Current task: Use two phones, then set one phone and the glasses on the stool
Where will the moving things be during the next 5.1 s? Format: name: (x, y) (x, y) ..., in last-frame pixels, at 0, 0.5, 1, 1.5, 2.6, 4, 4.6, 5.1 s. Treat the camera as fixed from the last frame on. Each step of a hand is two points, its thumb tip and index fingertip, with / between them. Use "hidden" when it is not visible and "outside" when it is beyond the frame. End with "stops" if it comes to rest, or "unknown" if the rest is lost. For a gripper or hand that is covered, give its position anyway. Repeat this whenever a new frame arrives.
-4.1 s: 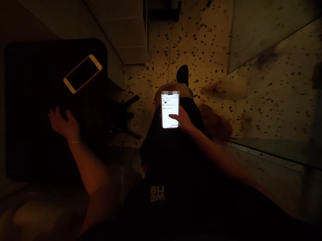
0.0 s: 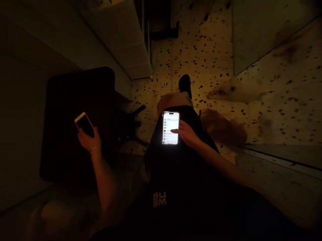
white-front gold smartphone: (86, 127) (88, 127) (90, 126) (93, 124) (158, 125) (168, 125) stops
thin-bezel black-front smartphone: (171, 128) (171, 128) (171, 128) (180, 133) (185, 124) stops
right hand: (170, 130)/(172, 122) (172, 127)/(172, 122) (173, 125)/(173, 123) (179, 121)/(177, 123) (189, 117)/(188, 120) (186, 121)/(187, 119) stops

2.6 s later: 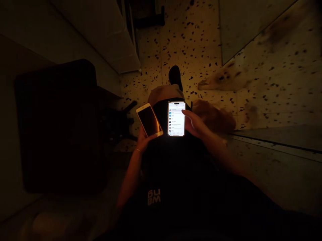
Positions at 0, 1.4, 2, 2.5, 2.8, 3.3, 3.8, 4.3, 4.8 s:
white-front gold smartphone: (149, 121) (160, 121) stops
left hand: (158, 135)/(148, 122) (165, 141)/(154, 121) (162, 134)/(154, 122) (152, 126)/(153, 120) (156, 128)/(155, 121) (164, 132)/(154, 121) (164, 131)/(156, 121) (165, 130)/(155, 121) (153, 125)/(155, 120)

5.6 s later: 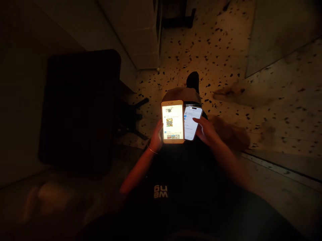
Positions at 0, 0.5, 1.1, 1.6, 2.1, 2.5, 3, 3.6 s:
white-front gold smartphone: (173, 122) (173, 122) (173, 122) (173, 121) (173, 122) (172, 125) (173, 128) (175, 131)
left hand: (163, 123)/(166, 119) (163, 123)/(167, 118) (176, 134)/(167, 119) (177, 132)/(168, 118) (176, 130)/(168, 119) (173, 126)/(167, 120) (165, 126)/(167, 122) (167, 129)/(168, 123)

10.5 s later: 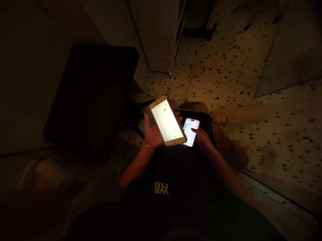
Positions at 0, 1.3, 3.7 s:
white-front gold smartphone: (168, 121) (151, 123) (93, 115)
thin-bezel black-front smartphone: (190, 133) (181, 133) (184, 138)
left hand: (145, 111)/(169, 112) (133, 114)/(154, 109) unknown
right hand: (190, 129)/(191, 127) (193, 124)/(178, 126) unknown

